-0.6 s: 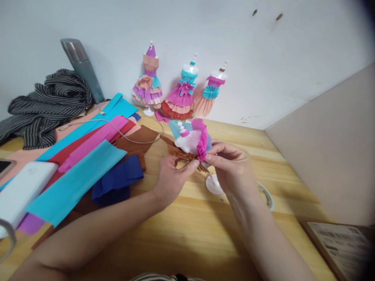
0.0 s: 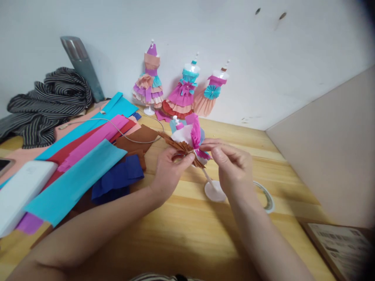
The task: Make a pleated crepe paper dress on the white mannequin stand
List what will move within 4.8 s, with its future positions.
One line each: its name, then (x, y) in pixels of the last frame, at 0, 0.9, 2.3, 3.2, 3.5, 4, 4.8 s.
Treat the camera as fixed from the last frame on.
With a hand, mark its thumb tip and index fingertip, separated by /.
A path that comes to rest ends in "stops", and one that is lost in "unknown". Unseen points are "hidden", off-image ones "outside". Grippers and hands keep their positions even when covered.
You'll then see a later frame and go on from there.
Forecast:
white mannequin stand with pleated brown, pink and turquoise paper dress: (193, 151) (196, 152) (186, 135) (184, 133) (184, 137) (179, 141) (178, 141)
left hand: (199, 154)/(198, 151) (200, 155)/(198, 148) (185, 136)/(184, 142) (190, 136)/(188, 138) (168, 124)/(173, 133) (175, 123)/(169, 128) (172, 125)/(166, 129)
right hand: (209, 149)/(201, 150) (210, 155)/(214, 140) (182, 167)/(186, 174) (178, 167)/(179, 172) (176, 170)/(177, 175) (171, 177)/(171, 178) (177, 169)/(176, 175)

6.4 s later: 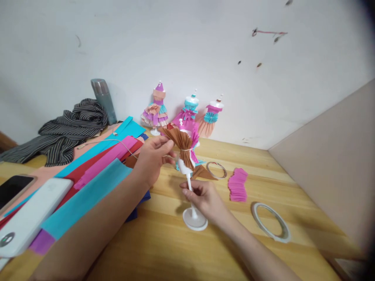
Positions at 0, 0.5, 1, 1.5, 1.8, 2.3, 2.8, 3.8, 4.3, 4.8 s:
white mannequin stand with pleated brown, pink and turquoise paper dress: (186, 158) (184, 160) (187, 160) (189, 165) (188, 165) (186, 164) (185, 164) (186, 166) stops
left hand: (175, 141)/(171, 142) (180, 144)/(176, 142) (182, 151)/(178, 149) (188, 160)/(182, 153) (186, 158)/(181, 153) (180, 154)/(180, 153) (178, 153)/(177, 156) (182, 154)/(180, 159) (184, 154)/(177, 156) (192, 156)/(179, 155)
right hand: (183, 190)/(183, 196) (180, 192)/(180, 198) (180, 192)/(179, 195) (176, 192)/(176, 197) (176, 192)/(176, 196) (176, 192)/(175, 197) (177, 192)/(174, 195) (176, 193)/(174, 199) stops

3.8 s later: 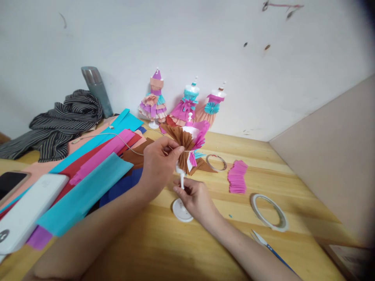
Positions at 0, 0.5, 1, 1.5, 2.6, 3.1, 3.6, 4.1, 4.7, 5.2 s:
white mannequin stand with pleated brown, pink and turquoise paper dress: (185, 159) (183, 160) (184, 162) (181, 160) (190, 151) (187, 147) (196, 156) stops
left hand: (181, 147)/(178, 152) (183, 147)/(176, 149) (191, 149)/(177, 148) (185, 141)/(179, 144) (194, 171)/(193, 166) (197, 163)/(193, 160) (209, 172)/(201, 169) (209, 174)/(201, 170) (206, 175)/(201, 172) (205, 171)/(200, 171)
right hand: (175, 186)/(173, 192) (175, 189)/(174, 195) (176, 187)/(174, 193) (175, 188)/(174, 194) (182, 179)/(186, 186) (202, 167)/(200, 168) (210, 170)/(210, 171) (207, 167)/(207, 172) (212, 165)/(212, 172) (220, 158)/(221, 165)

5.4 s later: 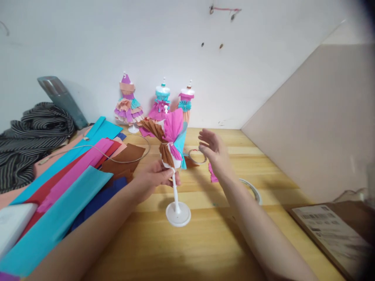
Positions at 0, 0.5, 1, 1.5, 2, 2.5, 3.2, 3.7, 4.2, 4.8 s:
white mannequin stand with pleated brown, pink and turquoise paper dress: (171, 156) (171, 166) (161, 153) (149, 141) (155, 145) (163, 150) (179, 176) (182, 189) (183, 183) (182, 179)
left hand: (177, 170)/(176, 172) (165, 183)/(168, 191) (157, 169)/(157, 174) (150, 156)/(145, 159) (153, 159)/(149, 164) (165, 165)/(161, 167) (186, 189)/(185, 195) (181, 215)/(171, 220) (166, 187)/(176, 161) (157, 167)/(154, 165)
right hand: (199, 147)/(201, 133) (194, 158)/(183, 136) (193, 155)/(192, 155) (193, 168)/(187, 164) (192, 166)/(191, 166) (237, 178)/(221, 176) (193, 167)/(189, 167) (184, 161)/(175, 155) (185, 153)/(179, 152) (189, 158)/(189, 160)

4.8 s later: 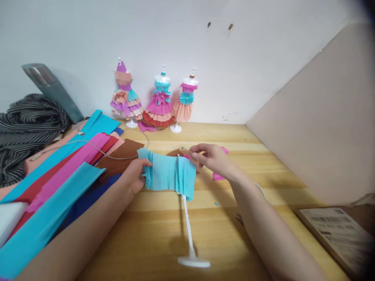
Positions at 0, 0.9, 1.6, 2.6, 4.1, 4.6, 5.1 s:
white mannequin stand with pleated brown, pink and turquoise paper dress: (182, 177) (178, 181) (178, 184) (177, 183) (184, 185) stops
left hand: (155, 165)/(152, 163) (171, 169)/(173, 158) (174, 175)/(177, 165) (151, 150)/(143, 165) (166, 194)/(165, 205) (180, 182)/(174, 161) (171, 172)/(177, 157)
right hand: (190, 155)/(190, 157) (175, 168)/(171, 148) (173, 168)/(169, 159) (189, 153)/(197, 175) (185, 172)/(174, 149) (186, 158)/(185, 148) (185, 164)/(180, 154)

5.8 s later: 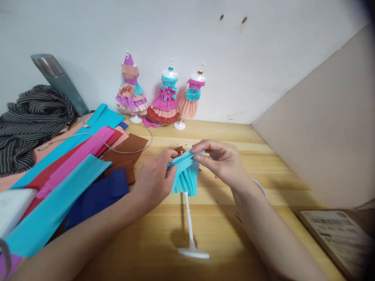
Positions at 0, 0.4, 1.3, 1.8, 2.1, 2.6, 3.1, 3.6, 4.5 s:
left hand: (172, 166)/(176, 157) (173, 166)/(174, 167) (171, 158)/(172, 162) (171, 151)/(173, 165) (176, 170)/(181, 148) (174, 159)/(172, 162) (173, 156)/(172, 161) (172, 168)/(170, 159) (168, 159)/(166, 160)
right hand: (193, 156)/(193, 155) (195, 155)/(196, 156) (174, 179)/(180, 178) (180, 171)/(183, 175) (184, 174)/(187, 179) (185, 172)/(182, 162) (187, 160)/(190, 165) (192, 157)/(192, 164) (183, 174)/(183, 158)

